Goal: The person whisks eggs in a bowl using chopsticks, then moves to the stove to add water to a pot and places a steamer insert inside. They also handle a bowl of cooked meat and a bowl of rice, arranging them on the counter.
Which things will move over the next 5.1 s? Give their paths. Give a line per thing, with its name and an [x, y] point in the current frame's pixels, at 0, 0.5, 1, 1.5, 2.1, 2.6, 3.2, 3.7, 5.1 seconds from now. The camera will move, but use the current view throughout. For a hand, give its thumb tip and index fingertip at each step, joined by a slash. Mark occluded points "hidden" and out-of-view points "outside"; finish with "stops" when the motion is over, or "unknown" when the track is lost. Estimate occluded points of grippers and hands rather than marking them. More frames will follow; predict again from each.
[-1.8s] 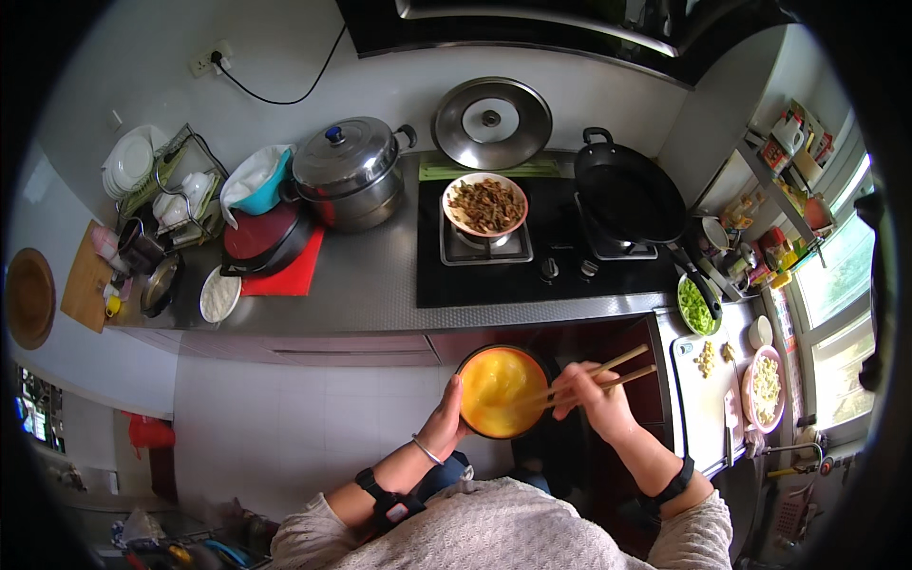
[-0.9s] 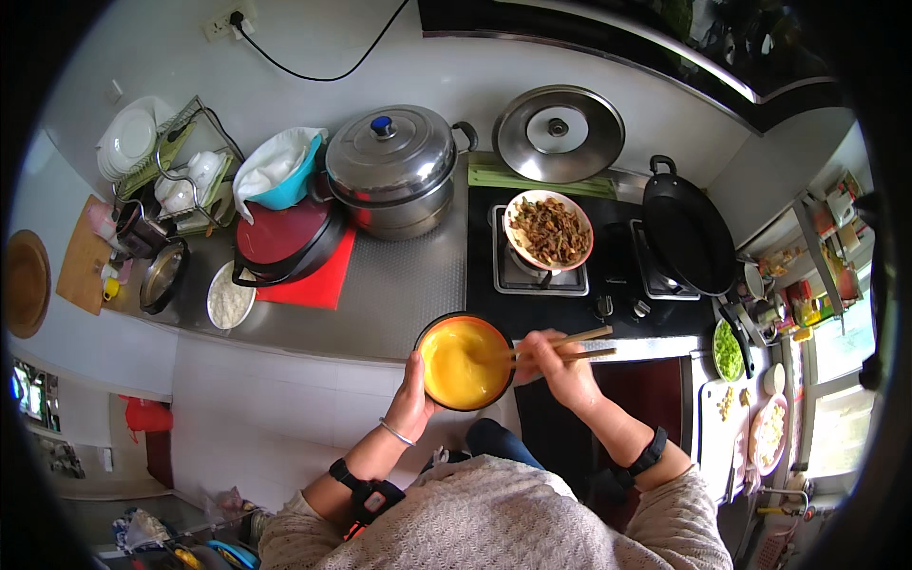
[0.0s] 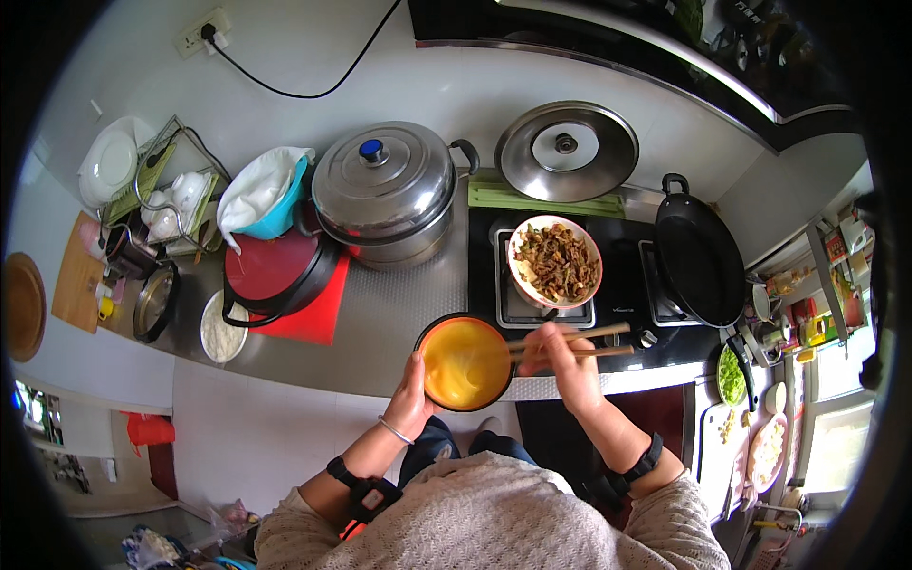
orange bowl of beaten eggs: [463, 362] [435, 337] [411, 329] [414, 331] [414, 333] [421, 333] [415, 333] [414, 337] [411, 339]
pair of wooden chopsticks: [559, 346] [517, 341] [482, 341] [484, 334] [486, 343] [491, 336] [486, 335] [477, 332] [482, 325]
left hand: [416, 351]/[446, 345] [390, 316]/[420, 320] [372, 307]/[404, 313] [372, 308]/[402, 314] [375, 309]/[406, 314] [376, 307]/[409, 316] [373, 306]/[404, 319] [370, 310]/[403, 317] [367, 317]/[396, 321]
right hand: [541, 334]/[527, 345] [500, 326]/[488, 340] [475, 318]/[463, 334] [489, 314]/[476, 324] [488, 319]/[472, 332] [481, 322]/[468, 334] [477, 321]/[465, 331] [471, 318]/[465, 327] [473, 311]/[461, 328]

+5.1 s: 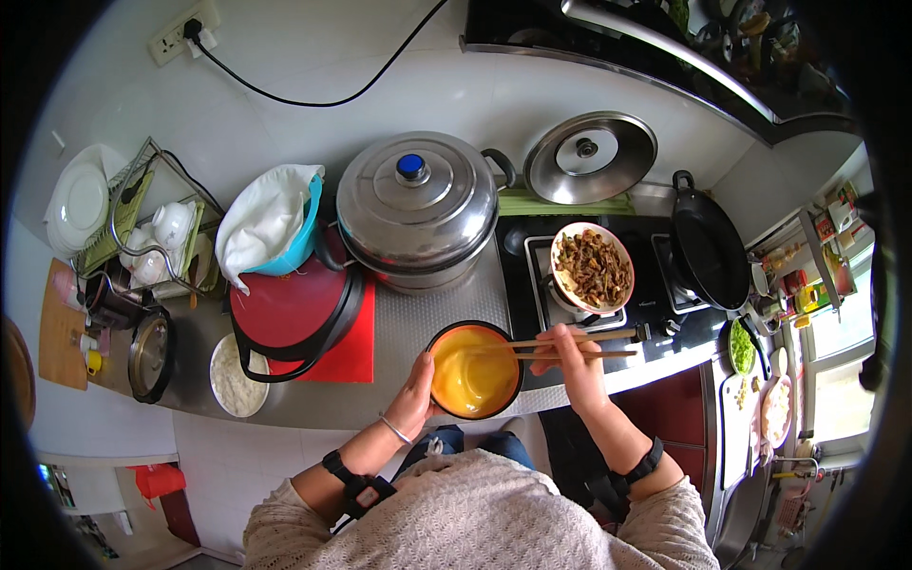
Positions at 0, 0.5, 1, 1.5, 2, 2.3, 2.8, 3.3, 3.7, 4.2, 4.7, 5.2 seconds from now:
orange bowl of beaten eggs: [473, 369] [471, 366] [463, 364] [449, 363] [449, 359] [451, 358] [458, 360] [455, 358] [457, 361] stops
pair of wooden chopsticks: [556, 348] [553, 361] [545, 352] [526, 358] [531, 355] [537, 345] [537, 342] [546, 341] [534, 354] [511, 389] [550, 341] [541, 358]
left hand: [426, 354]/[449, 351] [425, 353]/[454, 352] [415, 353]/[442, 350] [405, 355]/[432, 353] [401, 350]/[428, 348] [404, 347]/[431, 347] [409, 350]/[436, 349] [407, 347]/[434, 346] [409, 351]/[434, 350] stops
right hand: [548, 336]/[532, 352] [543, 343]/[527, 360] [530, 341]/[518, 355] [515, 342]/[505, 359] [515, 340]/[505, 354] [527, 330]/[513, 349] [528, 335]/[514, 350] [533, 330]/[520, 342] [520, 344]/[509, 358] [485, 383]/[483, 378] [541, 331]/[525, 343] [526, 344]/[514, 363]

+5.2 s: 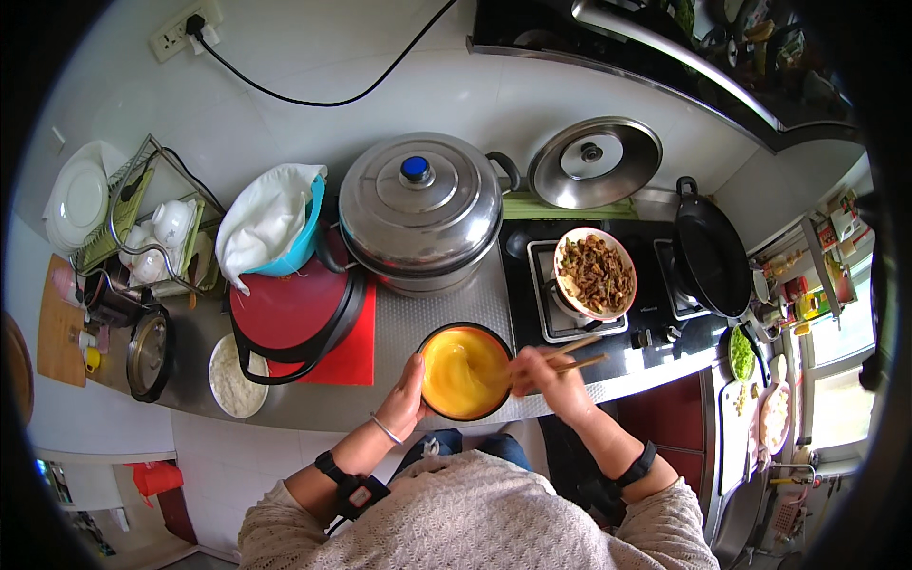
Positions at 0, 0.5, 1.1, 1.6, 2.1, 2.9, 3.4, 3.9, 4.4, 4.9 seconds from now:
orange bowl of beaten eggs: [465, 370] [420, 364] [410, 354] [409, 346] stops
pair of wooden chopsticks: [544, 365] [427, 338] [383, 296] [373, 303] stops
left hand: [416, 357]/[440, 356] [384, 358]/[399, 358] [392, 352]/[391, 351] [347, 420]/[343, 411] [331, 548]/[332, 547] [281, 545]/[286, 542] [219, 520]/[224, 519] [179, 498]/[183, 497] [186, 440]/[190, 435] [275, 459]/[288, 454]
right hand: [528, 350]/[515, 369] [409, 347]/[413, 345] [369, 313]/[389, 309] [394, 331]/[416, 327] [278, 488]/[285, 492] [279, 480]/[290, 468] [215, 467]/[228, 462] [202, 472]/[213, 469] [297, 535]/[307, 533] outside/[362, 567]

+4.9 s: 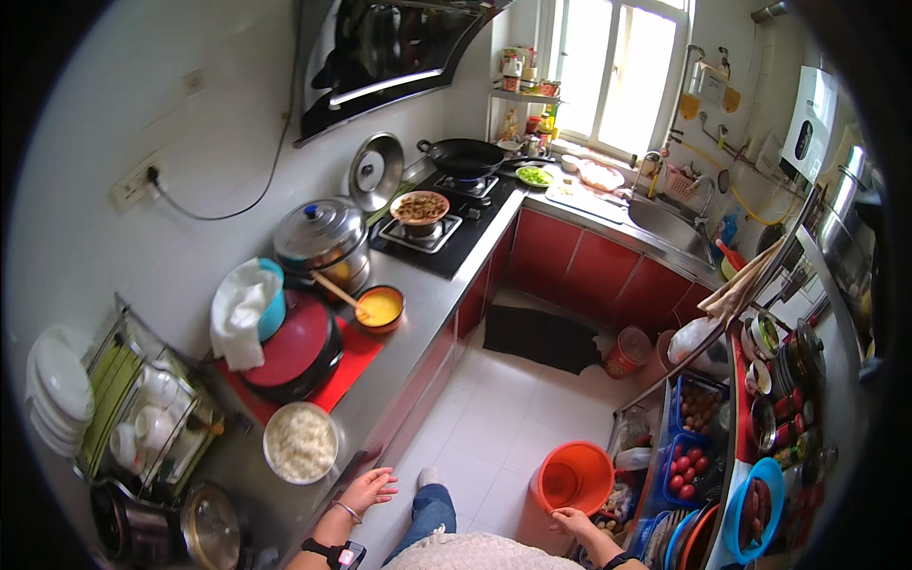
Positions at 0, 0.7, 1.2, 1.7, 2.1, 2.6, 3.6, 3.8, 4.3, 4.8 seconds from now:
knob of ginger: hidden hidden [568, 182] [568, 182] [568, 182] [568, 182] [568, 182] [567, 177] [564, 167] [575, 158]
left hand: [386, 476]/[390, 471] [487, 322]/[488, 327] [529, 265]/[527, 272] [546, 223]/[543, 229] [561, 208]/[559, 212] [563, 203]/[560, 200] [565, 193]/[561, 181] [566, 196]/[566, 189] [568, 174]/[560, 170] [574, 167]/[563, 165]
right hand: [552, 513]/[549, 513] [581, 471]/[579, 474] [622, 332]/[621, 334] [632, 259]/[632, 261] [638, 231]/[639, 230] [622, 219]/[616, 211] [617, 215]/[616, 208] [632, 219]/[632, 214] [648, 235]/[648, 233] [645, 236]/[645, 235]

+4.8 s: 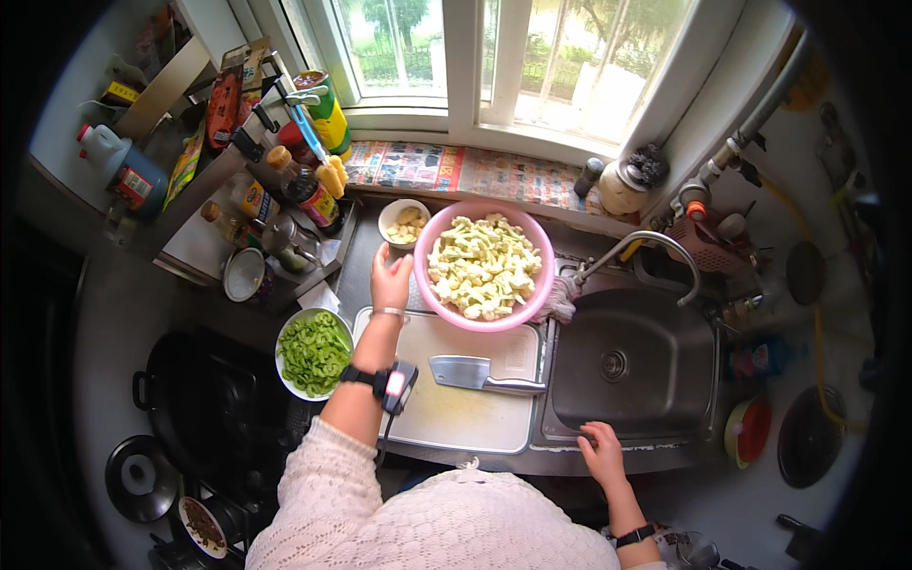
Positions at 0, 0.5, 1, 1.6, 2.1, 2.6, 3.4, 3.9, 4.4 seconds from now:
left hand: [409, 256]/[386, 243] [405, 394]/[387, 373] [359, 421]/[340, 405] [357, 426]/[341, 408] [380, 410]/[376, 410] [371, 402]/[374, 416] [425, 427]/[424, 428] [447, 511]/[452, 515] outside/[332, 559]
right hand: [581, 441]/[585, 430] [547, 408]/[547, 396] [539, 358]/[541, 337] [539, 347]/[538, 334] [593, 410]/[597, 397] [547, 518]/[551, 509] outside outside outside

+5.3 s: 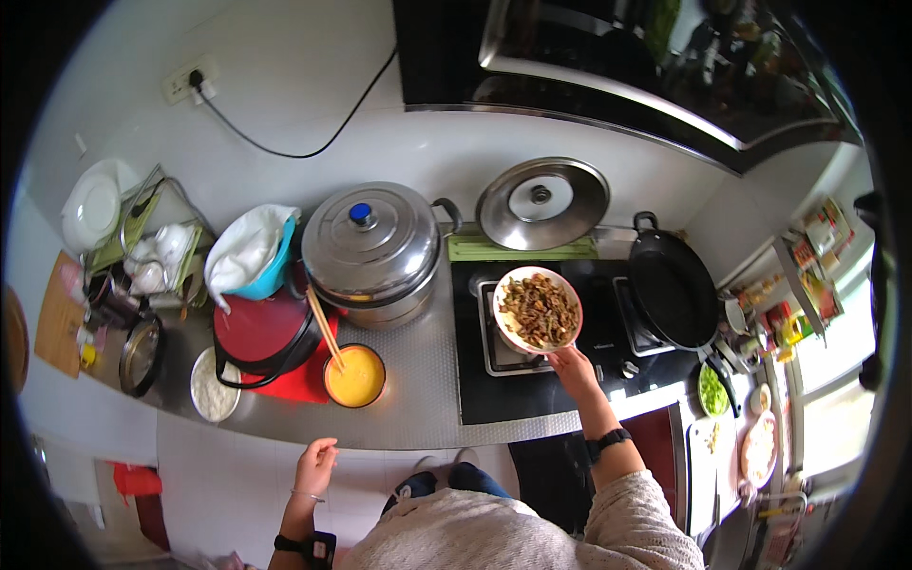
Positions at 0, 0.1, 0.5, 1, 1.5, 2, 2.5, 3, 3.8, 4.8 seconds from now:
orange bowl of beaten eggs: [353, 375] [353, 375] [353, 375] [353, 375] [353, 375] [353, 375] [353, 375] [379, 388] [359, 379] [359, 379]
pair of wooden chopsticks: [325, 328] [325, 328] [325, 328] [325, 328] [325, 328] [325, 328] [325, 328] [326, 355] [322, 370] [322, 370]
pink-rimmed dish of cooked meat: [537, 309] [539, 311] [517, 345] [299, 399] [185, 417] [183, 402] [174, 391] stops
steel steamer pot with blue-knobbed lid: [373, 252] [373, 252] [373, 252] [373, 252] [373, 252] [373, 252] [373, 252] [373, 252] [373, 252] [472, 263]
left hand: [336, 448]/[336, 441] [349, 446]/[350, 438] [406, 422]/[408, 401] [274, 442]/[285, 425] [188, 446]/[189, 440] [187, 427]/[192, 429] [295, 387]/[302, 376] [356, 399]/[351, 385] [310, 359]/[316, 350] [347, 279]/[359, 271]
right hand: [555, 352]/[553, 347] [566, 341]/[560, 342] [566, 362]/[553, 358] [366, 391]/[358, 374] [385, 386]/[383, 376] [419, 276]/[420, 270] [348, 333]/[355, 326] [324, 361]/[329, 357] [357, 311]/[352, 300] [581, 248]/[586, 235]

